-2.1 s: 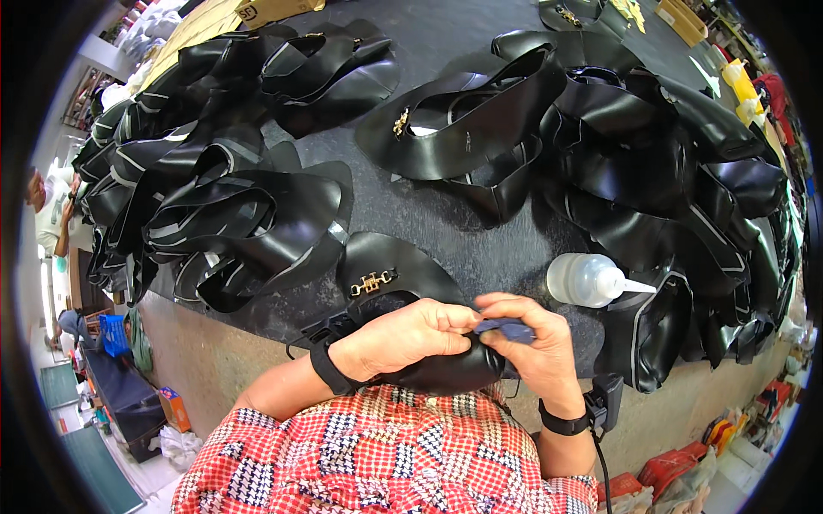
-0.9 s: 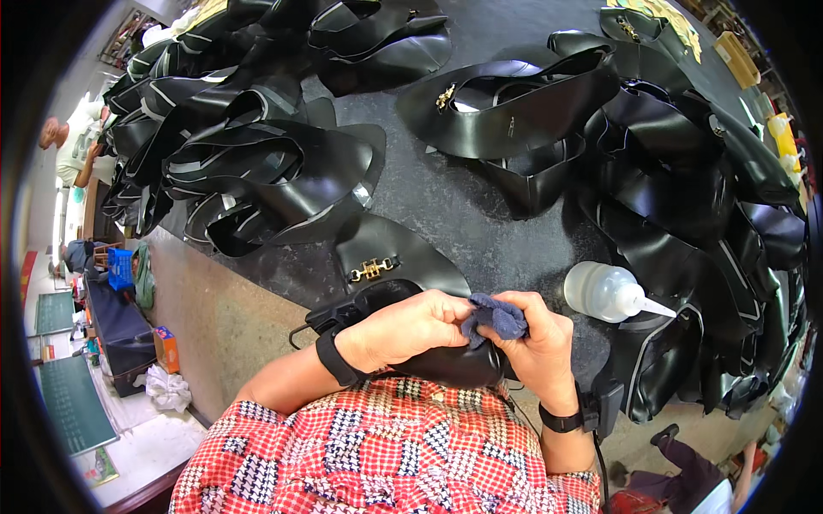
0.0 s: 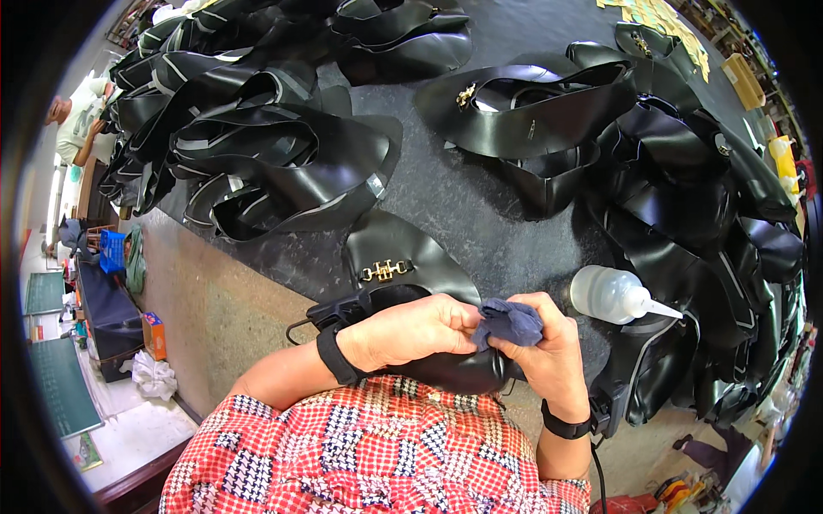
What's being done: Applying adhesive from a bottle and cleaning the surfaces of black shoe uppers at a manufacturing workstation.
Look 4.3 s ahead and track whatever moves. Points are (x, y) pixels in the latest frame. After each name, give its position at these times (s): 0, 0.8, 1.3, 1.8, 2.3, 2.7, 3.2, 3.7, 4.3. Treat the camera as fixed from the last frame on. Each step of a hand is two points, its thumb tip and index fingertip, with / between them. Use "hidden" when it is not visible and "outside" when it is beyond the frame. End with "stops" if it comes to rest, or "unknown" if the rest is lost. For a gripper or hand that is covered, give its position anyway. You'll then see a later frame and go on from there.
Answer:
black shoe upper with gold buckle: (424, 306) (423, 310) (426, 312) (426, 310) (429, 315) (428, 315) (432, 314) (434, 310) (439, 314)
blue cleaning cloth: (508, 323) (511, 322) (525, 303) (512, 323) (564, 303) (517, 329) (530, 296) (528, 311) (562, 281)
left hand: (478, 351)/(500, 343) (472, 352)/(495, 345) (473, 354)/(502, 340) (473, 354)/(496, 348) (473, 355)/(501, 347) (481, 360)/(508, 351) (499, 355)/(508, 354) (502, 325)/(508, 333) (502, 326)/(509, 331)
right hand: (489, 337)/(505, 305) (487, 336)/(504, 310) (503, 310)/(521, 296) (485, 330)/(511, 308) (540, 312)/(551, 291) (494, 336)/(523, 316) (508, 303)/(531, 294) (500, 331)/(526, 291) (535, 286)/(545, 270)

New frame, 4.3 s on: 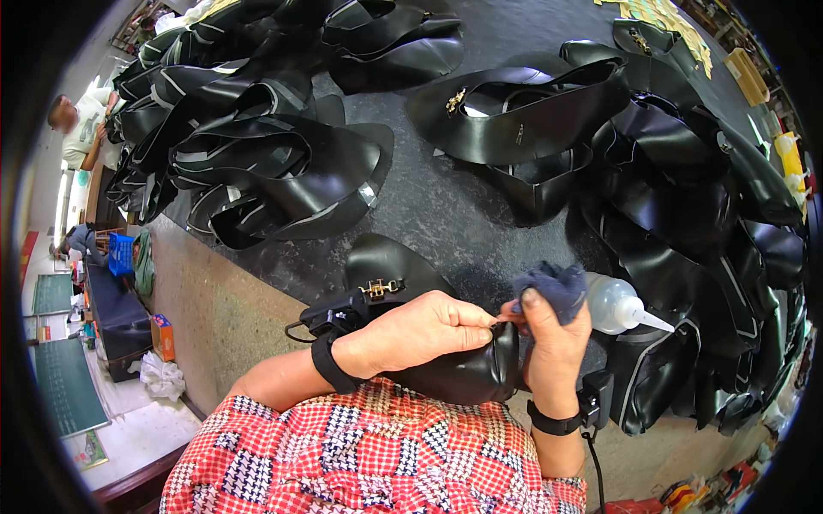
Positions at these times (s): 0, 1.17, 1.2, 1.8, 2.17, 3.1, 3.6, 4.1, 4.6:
blue cleaning cloth: (553, 289) (547, 291) (542, 294) (518, 289) (534, 293) (516, 310) (539, 289) (506, 299) (513, 322)
left hand: (489, 335)/(498, 339) (487, 330)/(477, 346) (489, 328)/(481, 344) (494, 334)/(481, 351) (496, 329)/(492, 343) (493, 335)/(485, 351) (486, 343)/(475, 354) (479, 347)/(467, 357) (484, 346)/(485, 351)
right hand: (524, 294)/(536, 278) (520, 304)/(531, 276) (511, 310)/(526, 277) (495, 296)/(513, 286) (511, 306)/(523, 280) (489, 326)/(509, 298) (514, 300)/(521, 276) (480, 308)/(497, 294) (485, 336)/(503, 305)

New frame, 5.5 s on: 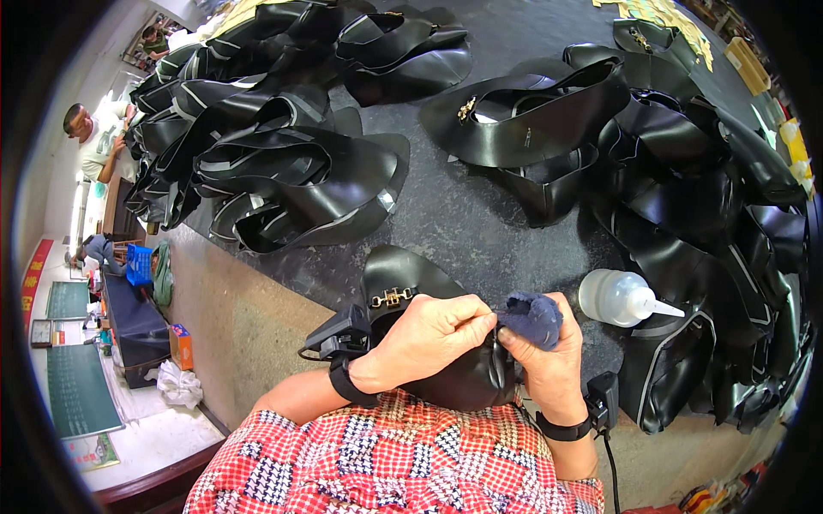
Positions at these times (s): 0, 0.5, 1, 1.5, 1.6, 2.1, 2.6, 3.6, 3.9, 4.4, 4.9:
blue cleaning cloth: (532, 319) (547, 308) (517, 317) (531, 293) (543, 287) (519, 321) (520, 299) (535, 295) (515, 316) (539, 292) (530, 300)
left hand: (492, 323)/(487, 330) (500, 345)/(498, 334) (499, 340)/(513, 336) (503, 352)/(512, 344) (500, 345)/(510, 337) (495, 340)/(506, 335) (495, 348)/(496, 353) (492, 345)/(497, 346) stops
right hand: (500, 334)/(520, 306) (515, 319)/(538, 297) (492, 327)/(512, 303) (512, 297)/(523, 289) (526, 294)/(533, 278) (492, 346)/(502, 304) (493, 308)/(513, 302) (508, 305)/(522, 291) (490, 328)/(509, 301) (512, 301)/(524, 282) (508, 307)/(524, 287)

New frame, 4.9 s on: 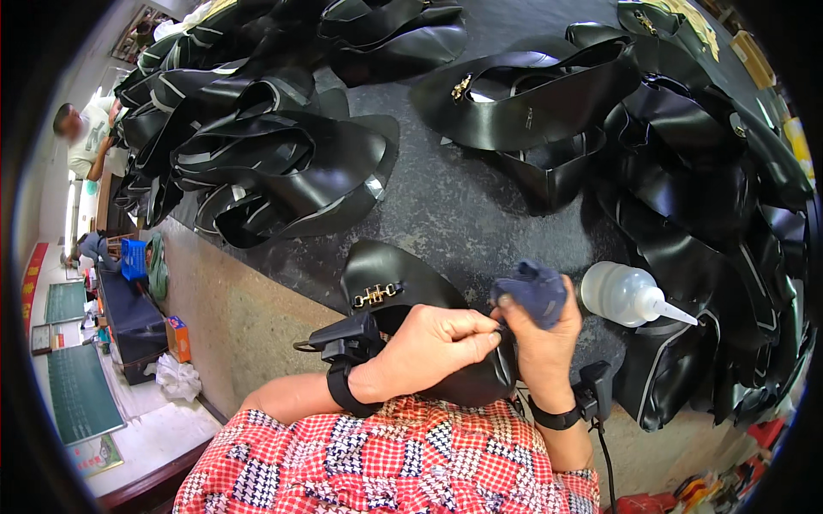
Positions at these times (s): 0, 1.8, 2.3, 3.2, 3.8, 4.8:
black shoe upper with gold buckle: (427, 324) (250, 291) (266, 266) (283, 261) stops
blue cleaning cloth: (531, 293) (263, 259) (338, 197) (377, 199) hidden (407, 221)
left hand: (491, 342)/(495, 339) (275, 258)/(296, 257) (302, 213)/(316, 206) (322, 208)/(337, 206) (323, 214)/(333, 196) (328, 212)/(342, 211)
right hand: (508, 300)/(525, 279) (261, 278)/(257, 223) (316, 191)/(342, 183) (355, 207)/(360, 180) (345, 204)/(334, 186) (418, 194)/(422, 195)

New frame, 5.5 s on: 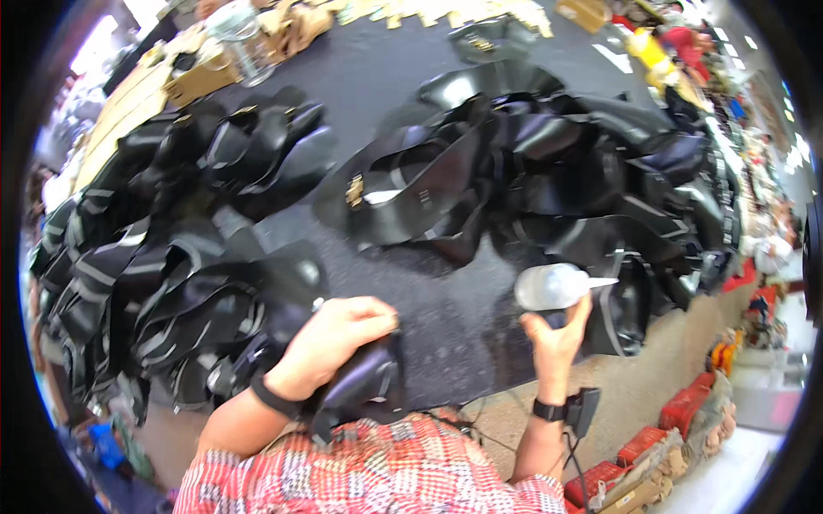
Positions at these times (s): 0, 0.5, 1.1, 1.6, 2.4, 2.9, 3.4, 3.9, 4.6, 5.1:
black shoe upper with gold buckle: (358, 377) (364, 387) (362, 388) (363, 387) (365, 384) (361, 392) (352, 405) (351, 405) (360, 407) (358, 401)
blue cleaning cloth: hidden hidden (505, 400) (510, 398) (515, 367) (518, 349) (392, 367) (391, 341) (392, 336) (415, 320)
translucent glue bottle with nozzle: (554, 287) (496, 323) (450, 382) (449, 377) (460, 352) (493, 292) stops
left hand: (392, 325)/(395, 327) (391, 339)/(394, 332) (382, 340)/(389, 328) (383, 337)/(389, 328) (382, 335)/(391, 330) (384, 345)/(392, 338) (378, 373)/(388, 366) (369, 371)/(379, 368) (373, 366)/(383, 359) (371, 355)/(382, 348)
right hand: (526, 316)/(579, 281) (494, 345)/(509, 305) (471, 408)/(463, 374) (470, 401)/(469, 373) (480, 379)/(481, 343) (526, 325)/(533, 320) (381, 372)/(379, 358) (376, 339)/(392, 333) (371, 341)/(385, 330) (394, 327)/(400, 308)

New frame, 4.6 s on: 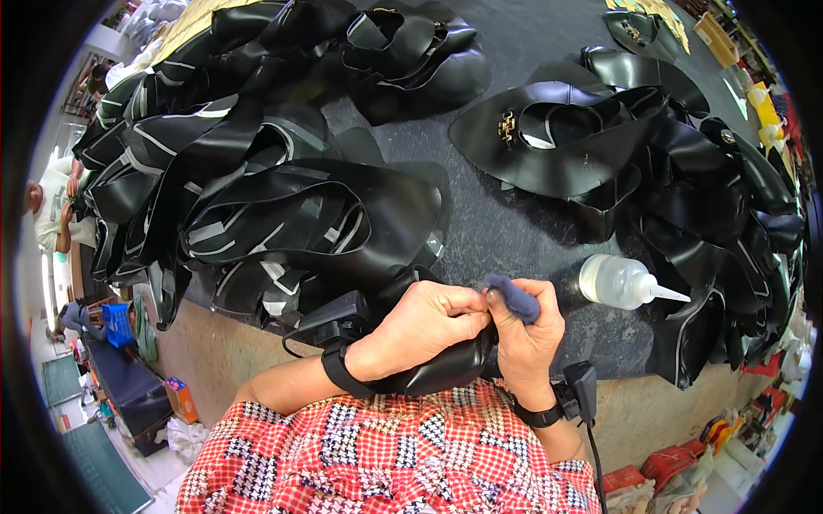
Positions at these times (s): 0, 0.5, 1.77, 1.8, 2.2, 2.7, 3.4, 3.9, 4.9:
black shoe upper with gold buckle: (435, 360) (435, 353) (691, 31) (726, 63) (614, 94) stops
blue cleaning cloth: (514, 297) (544, 287) (508, 313) (509, 313) (519, 312) (370, 263) (512, 330) (581, 360) hidden
translucent glue bottle with nozzle: (619, 281) (619, 281) (619, 281) (619, 281) (619, 281) (619, 281) (619, 281) (619, 281) (611, 261)
black shoe upper: (321, 216) (321, 216) (321, 216) (321, 216) (321, 216) (330, 247) (461, 261) (492, 269) (499, 273)
right hand: (491, 295)/(506, 287) (520, 287)/(530, 269) (493, 309)/(492, 311) (486, 309)/(485, 310) (498, 305)/(499, 310) (342, 277)/(347, 220) (446, 357)/(469, 329) (590, 333)/(605, 304) (591, 276)/(617, 238)

